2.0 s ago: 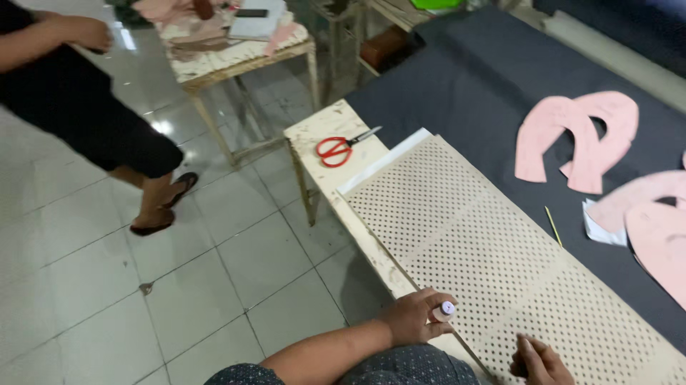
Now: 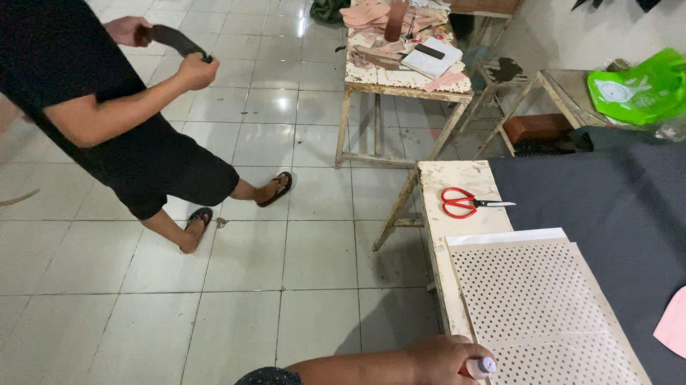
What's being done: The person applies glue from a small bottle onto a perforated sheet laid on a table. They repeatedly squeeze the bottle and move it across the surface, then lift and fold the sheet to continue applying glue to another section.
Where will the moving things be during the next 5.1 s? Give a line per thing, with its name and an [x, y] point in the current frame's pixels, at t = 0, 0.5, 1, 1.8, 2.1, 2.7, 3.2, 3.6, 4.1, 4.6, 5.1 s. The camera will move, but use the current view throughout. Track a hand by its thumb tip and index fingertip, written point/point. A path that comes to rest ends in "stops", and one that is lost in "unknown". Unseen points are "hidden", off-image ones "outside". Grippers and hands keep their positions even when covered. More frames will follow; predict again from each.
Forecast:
small white glue bottle with red label: [478, 368] [476, 371] outside outside outside outside outside outside outside stops
left hand: outside/[490, 362] outside/[487, 365] outside/[511, 384] outside outside outside outside outside outside stops

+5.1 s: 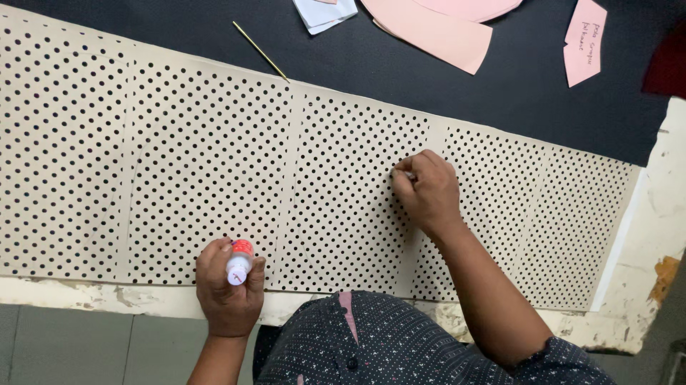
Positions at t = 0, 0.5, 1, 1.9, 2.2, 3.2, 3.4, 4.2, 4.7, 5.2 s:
small white glue bottle with red label: [240, 261] [240, 261] [240, 261] [239, 260] [240, 260] [240, 279] [238, 283] [201, 284] [195, 286] [194, 282]
tiny grey applicator wad: [408, 174] [402, 166] [410, 162] [407, 146] [405, 140] [447, 259] [434, 258] [376, 257] hidden hidden
left hand: [263, 259]/[229, 247] [263, 258]/[229, 247] [263, 258]/[227, 246] [262, 257]/[228, 245] [263, 257]/[227, 245] [265, 276]/[230, 267] [266, 282]/[232, 271] [222, 293]/[196, 271] [217, 291]/[185, 274] [217, 287]/[184, 269]
right hand: [398, 174]/[400, 177] [391, 165]/[394, 166] [399, 160]/[401, 164] [399, 150]/[400, 152] [393, 134]/[397, 137] [450, 264]/[444, 253] [442, 297]/[435, 285] [377, 265]/[378, 255] [329, 226]/[332, 223] [333, 220]/[334, 220]

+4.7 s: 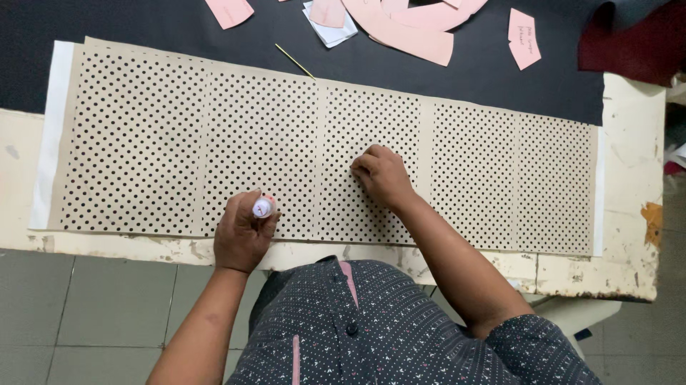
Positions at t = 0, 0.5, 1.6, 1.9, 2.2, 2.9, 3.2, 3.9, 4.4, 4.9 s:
tiny grey applicator wad: hidden hidden [396, 174] [400, 166] [409, 172] hidden hidden [400, 158] hidden hidden
right hand: [356, 168]/[358, 167] [358, 164]/[359, 164] [397, 175]/[400, 173] [400, 166]/[402, 165] [407, 171]/[407, 171] [408, 160]/[408, 157] [399, 157]/[401, 156] [402, 158]/[405, 157] [401, 149]/[404, 149] [399, 139]/[402, 140]

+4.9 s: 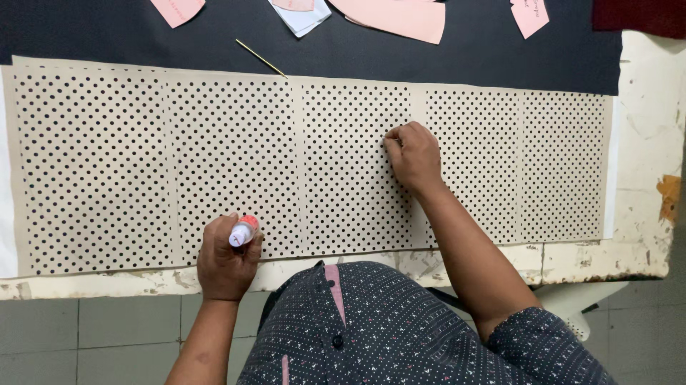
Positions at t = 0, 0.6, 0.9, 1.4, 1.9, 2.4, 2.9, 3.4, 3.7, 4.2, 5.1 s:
small white glue bottle with red label: [243, 231] [244, 230] [244, 229] [243, 229] [243, 230] [241, 230] [238, 240] [243, 246] [344, 278] [495, 300] [432, 238]
tiny grey applicator wad: hidden hidden hidden hidden hidden [403, 67] [459, 205] [470, 267] [485, 266] [517, 297] [485, 215]
left hand: [262, 235]/[234, 216] [262, 234]/[234, 215] [262, 235]/[233, 215] [261, 234]/[232, 215] [260, 235]/[232, 216] [259, 234]/[230, 215] [257, 243]/[229, 229] [266, 251]/[245, 237] [359, 286]/[341, 268] [499, 313]/[494, 288] [440, 249]/[436, 228]
right hand: [387, 142]/[390, 142] [383, 126]/[386, 127] [382, 116]/[386, 117] [379, 96]/[382, 98] [379, 96]/[382, 97] [405, 69]/[407, 71] [455, 201]/[453, 195] [474, 273]/[474, 264] [487, 270]/[484, 263] [526, 301]/[518, 294] [486, 217]/[483, 218]

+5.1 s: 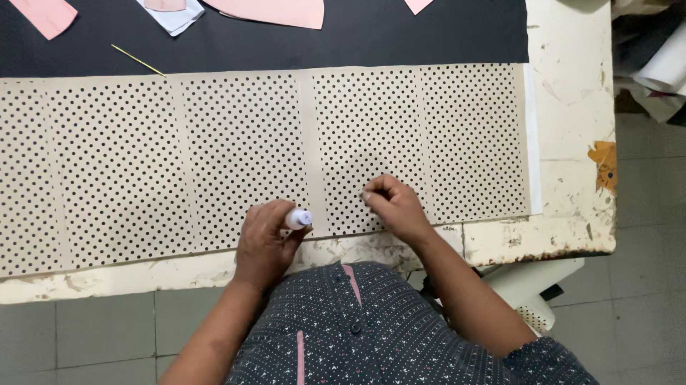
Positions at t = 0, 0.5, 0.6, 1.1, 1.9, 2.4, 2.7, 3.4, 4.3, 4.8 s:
small white glue bottle with red label: [295, 219] [279, 217] stops
tiny grey applicator wad: [366, 194] hidden hidden hidden hidden hidden hidden [356, 137] hidden hidden
left hand: [308, 231]/[295, 208] [289, 223]/[272, 202] stops
right hand: [366, 195]/[365, 197] [367, 122]/[370, 120] [365, 120]/[368, 119] [362, 124]/[365, 122] [363, 124]/[367, 124] [355, 133]/[359, 133] [352, 140]/[355, 140] [359, 135]/[360, 134] [354, 145]/[358, 143] [352, 164]/[358, 163]

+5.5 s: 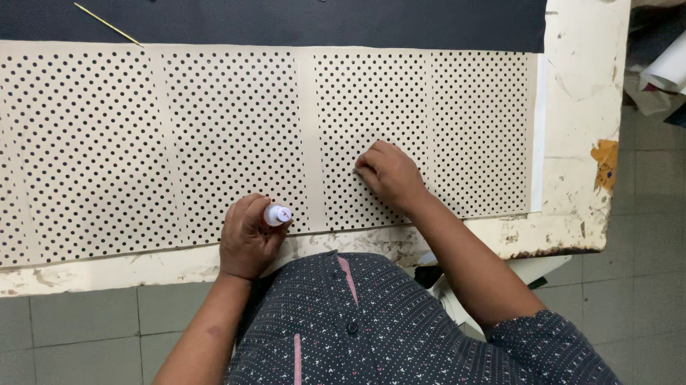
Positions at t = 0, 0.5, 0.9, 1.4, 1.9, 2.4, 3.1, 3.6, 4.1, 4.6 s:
tiny grey applicator wad: hidden hidden hidden hidden hidden hidden hidden [424, 198] [436, 164] hidden
right hand: [359, 172]/[363, 169] [373, 160]/[374, 159] [362, 183]/[367, 182] [372, 187]/[377, 186] [363, 191]/[368, 191] [370, 203]/[375, 202] [370, 211]/[375, 212] [425, 199]/[422, 198] [439, 167]/[437, 159] [392, 117]/[395, 116]

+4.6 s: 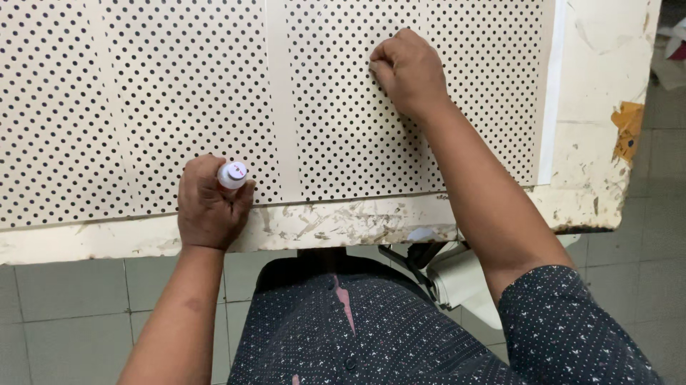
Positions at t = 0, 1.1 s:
right hand: [376, 65]/[380, 63] [393, 42]/[396, 41]

